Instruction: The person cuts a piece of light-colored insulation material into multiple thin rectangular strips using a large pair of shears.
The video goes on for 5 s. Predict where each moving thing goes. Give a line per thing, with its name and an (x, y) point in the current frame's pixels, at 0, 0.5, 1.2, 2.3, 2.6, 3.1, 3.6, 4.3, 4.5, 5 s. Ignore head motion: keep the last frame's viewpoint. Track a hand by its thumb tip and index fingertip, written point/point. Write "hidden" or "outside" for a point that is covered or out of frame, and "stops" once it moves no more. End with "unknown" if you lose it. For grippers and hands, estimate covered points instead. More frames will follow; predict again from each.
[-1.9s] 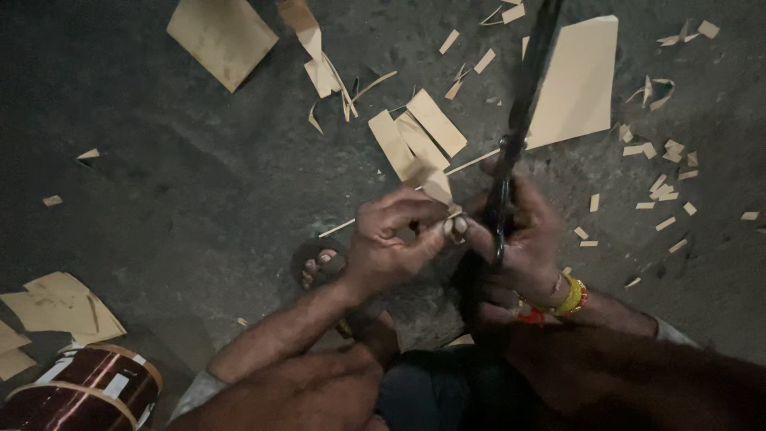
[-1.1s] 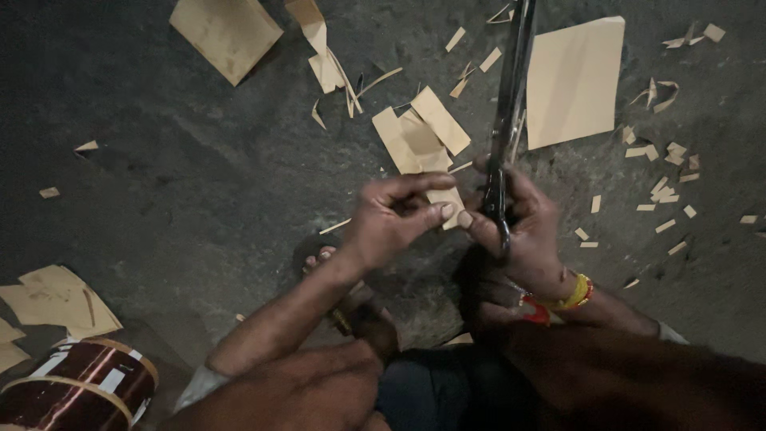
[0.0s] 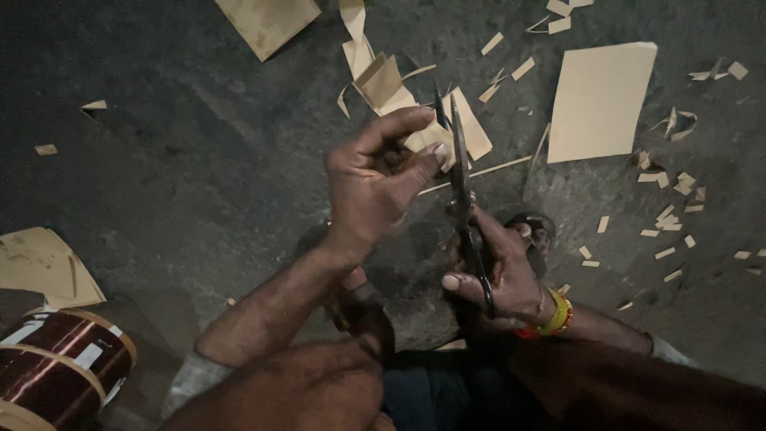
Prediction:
large black metal shears: (462, 204) (465, 202) (467, 197) (454, 204) (447, 201) (540, 163) (527, 171) (490, 154) (472, 149) (506, 146)
creased beige insulation strip: (402, 108) (408, 106) (383, 89) (466, 95) (450, 91) (342, 59) (347, 71) stops
folded beige insulation strip: (425, 132) (425, 132) (425, 132) (425, 132) (425, 132) (425, 132) (425, 138) (410, 165) (431, 187) (466, 179)
left hand: (437, 154)/(428, 116) (443, 157)/(435, 119) (422, 139)/(381, 109) (424, 163)/(431, 150) (421, 156)/(421, 136) (334, 96)/(319, 76) (418, 184)/(428, 123) (391, 165)/(400, 160) (395, 182)/(409, 175) (456, 220)/(416, 110)
right hand: (444, 280)/(452, 200) (459, 271)/(466, 196) (458, 277)/(459, 207) (455, 279)/(445, 218) (448, 285)/(441, 211) (509, 239)/(502, 178) (497, 242)/(496, 185) (451, 221)/(478, 166) (444, 219)/(470, 161) (481, 220)/(471, 179)

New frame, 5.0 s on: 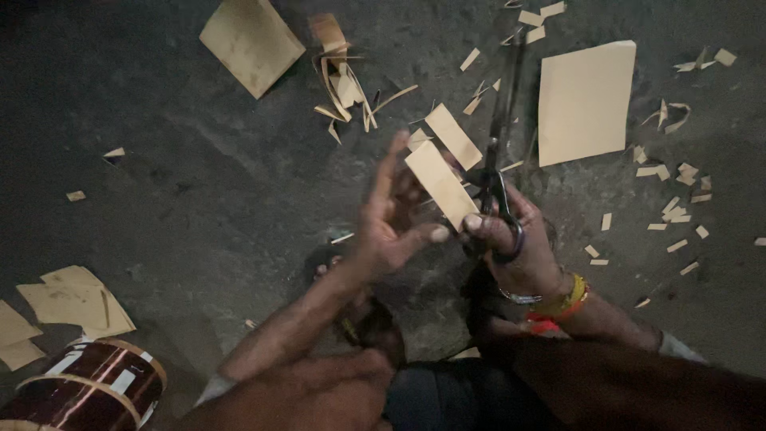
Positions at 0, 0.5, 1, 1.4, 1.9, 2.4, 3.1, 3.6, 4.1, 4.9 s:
large black metal shears: (494, 150) (494, 157) (492, 161) (492, 162) (491, 163) (531, 149) (503, 206) (538, 177) (530, 184) (472, 208)
folded beige insulation strip: (443, 186) (461, 194) (463, 189) (477, 184) (479, 194) (485, 186) (457, 114) (489, 166) (481, 172) (454, 128)
left hand: (447, 225)/(399, 125) (463, 243)/(450, 147) (451, 221)/(428, 141) (456, 232)/(436, 141) (459, 245)/(427, 130) (455, 212)/(458, 203) (435, 145)/(432, 144) (463, 186)/(461, 185) (466, 187)/(463, 183) (447, 149)/(442, 152)
right hand: (475, 223)/(466, 183) (483, 224)/(462, 191) (477, 229)/(458, 183) (474, 227)/(458, 194) (472, 232)/(467, 206) (473, 218)/(496, 175) (479, 270)/(495, 209) (469, 216)/(525, 175) (473, 223)/(523, 182) (461, 285)/(476, 216)

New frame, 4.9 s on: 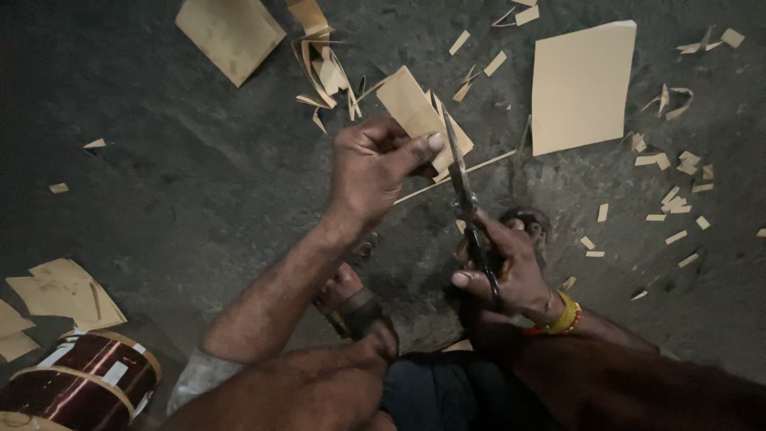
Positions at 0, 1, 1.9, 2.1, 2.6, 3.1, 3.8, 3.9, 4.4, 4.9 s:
large black metal shears: (464, 200) (472, 204) (479, 148) (454, 159) (462, 206) (460, 201) (460, 198) (463, 196) (495, 190) (534, 116)
folded beige insulation strip: (414, 115) (443, 141) (453, 201) (439, 222) (398, 103) (411, 115) (424, 138) (427, 136) (429, 159) (472, 209)
left hand: (434, 140)/(430, 144) (459, 160)/(454, 153) (452, 236)/(467, 193) (446, 234)/(463, 220) (420, 126)/(414, 120) (429, 140)/(425, 142) (442, 151)/(440, 144) (444, 155)/(444, 149) (442, 181)/(442, 178) (446, 239)/(461, 193)
right hand: (454, 279)/(468, 208) (453, 264)/(459, 229) (484, 217)/(451, 186) (484, 225)/(452, 212) (475, 293)/(458, 221) (454, 280)/(446, 217) (451, 271)/(455, 218) (451, 266)/(460, 214) (467, 238)/(473, 202) (492, 186)/(505, 136)

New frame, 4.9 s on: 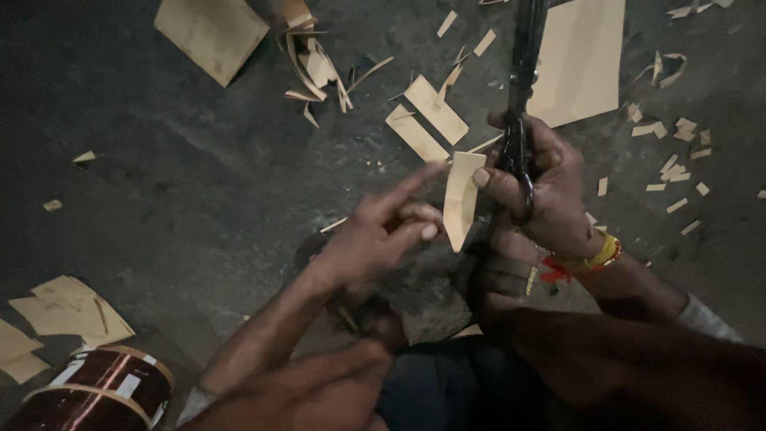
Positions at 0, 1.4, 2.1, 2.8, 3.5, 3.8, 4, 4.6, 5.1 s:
large black metal shears: (519, 96) (508, 114) (519, 125) (512, 121) (482, 198) (476, 186) (474, 187) (479, 186) (532, 109)
folded beige insulation strip: (461, 199) (465, 191) (459, 201) (460, 197) (436, 134) (442, 142) (447, 144) (452, 150) (452, 176)
left hand: (436, 232)/(449, 183) (449, 203)/(449, 194) (452, 219)/(432, 214) (452, 205)/(432, 205) (432, 140)/(440, 134) (440, 145)/(451, 138) (442, 148)/(453, 141) (451, 151)/(461, 145) (448, 186)/(464, 169)
right hand: (479, 174)/(491, 119) (473, 197)/(485, 145) (471, 209)/(491, 151) (474, 206)/(491, 141) (502, 224)/(482, 209) (466, 264)/(475, 196) (466, 266)/(467, 203) (468, 256)/(477, 201) (490, 193)/(500, 141)

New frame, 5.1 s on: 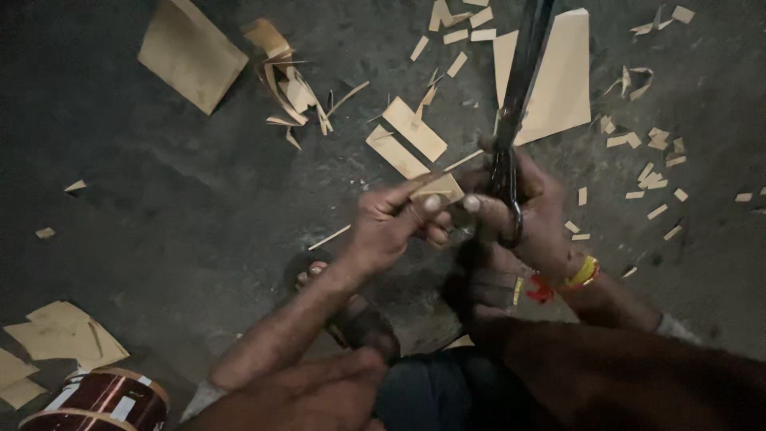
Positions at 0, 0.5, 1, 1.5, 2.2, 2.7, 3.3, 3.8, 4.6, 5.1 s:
large black metal shears: (507, 126) (540, 123) (479, 129) (467, 143) (496, 142) (468, 155) (483, 146) (433, 199) (433, 199) (428, 195)
folded beige insulation strip: (438, 190) (430, 205) (443, 213) (450, 225) (435, 186) (404, 190) (409, 171) (336, 127) (342, 134) (335, 126)
left hand: (434, 199)/(449, 183) (408, 202)/(431, 197) (413, 209)/(436, 199) (424, 226)/(437, 208) (430, 228)/(433, 209) (436, 241)/(430, 227) (431, 211)/(430, 179) (388, 158)/(373, 127) (397, 168)/(381, 137) (384, 170)/(340, 136)
right hand: (474, 205)/(481, 156) (474, 198)/(503, 134) (470, 199)/(454, 171) (459, 221)/(454, 184) (453, 216)/(474, 159) (447, 229)/(456, 183) (451, 225)/(466, 170) (436, 281)/(436, 204) (445, 269)/(429, 208) (436, 279)/(429, 206)

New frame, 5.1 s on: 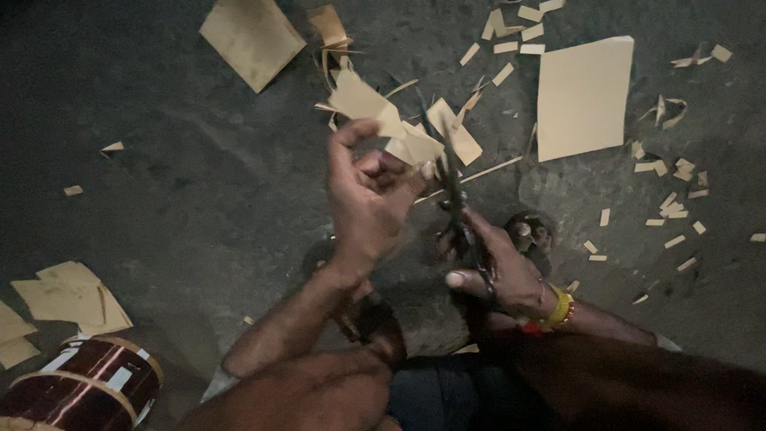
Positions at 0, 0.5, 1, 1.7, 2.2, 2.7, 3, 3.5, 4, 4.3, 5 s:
large black metal shears: (455, 198) (445, 207) (449, 209) (519, 157) (536, 157) (528, 156) (509, 151) (540, 152) (495, 166) (493, 159) (525, 158)
folded beige insulation strip: (381, 116) (426, 102) (439, 114) (387, 99) (295, 96) stops
folded beige insulation strip: (435, 154) (435, 154) (435, 154) (435, 154) (426, 143) (448, 182) (465, 212) (475, 193) (454, 195) (457, 200) (466, 201)
left hand: (419, 167)/(378, 127) (405, 164)/(405, 154) (416, 172)/(418, 162) (383, 157)/(374, 139) (428, 191)/(456, 167) (437, 190)/(461, 158) (447, 220)/(488, 197) (423, 210)/(390, 111) (447, 222)/(420, 135) (458, 238)/(437, 141) (460, 224)/(466, 194)
right hand: (454, 282)/(453, 209) (454, 288)/(453, 211) (459, 280)/(454, 218) (487, 216)/(493, 173) (498, 222)/(508, 176) (483, 212)/(503, 173) (474, 215)/(492, 172) (506, 216)/(508, 174) (482, 231)/(469, 195) (479, 233)/(461, 197) (480, 225)/(487, 183)

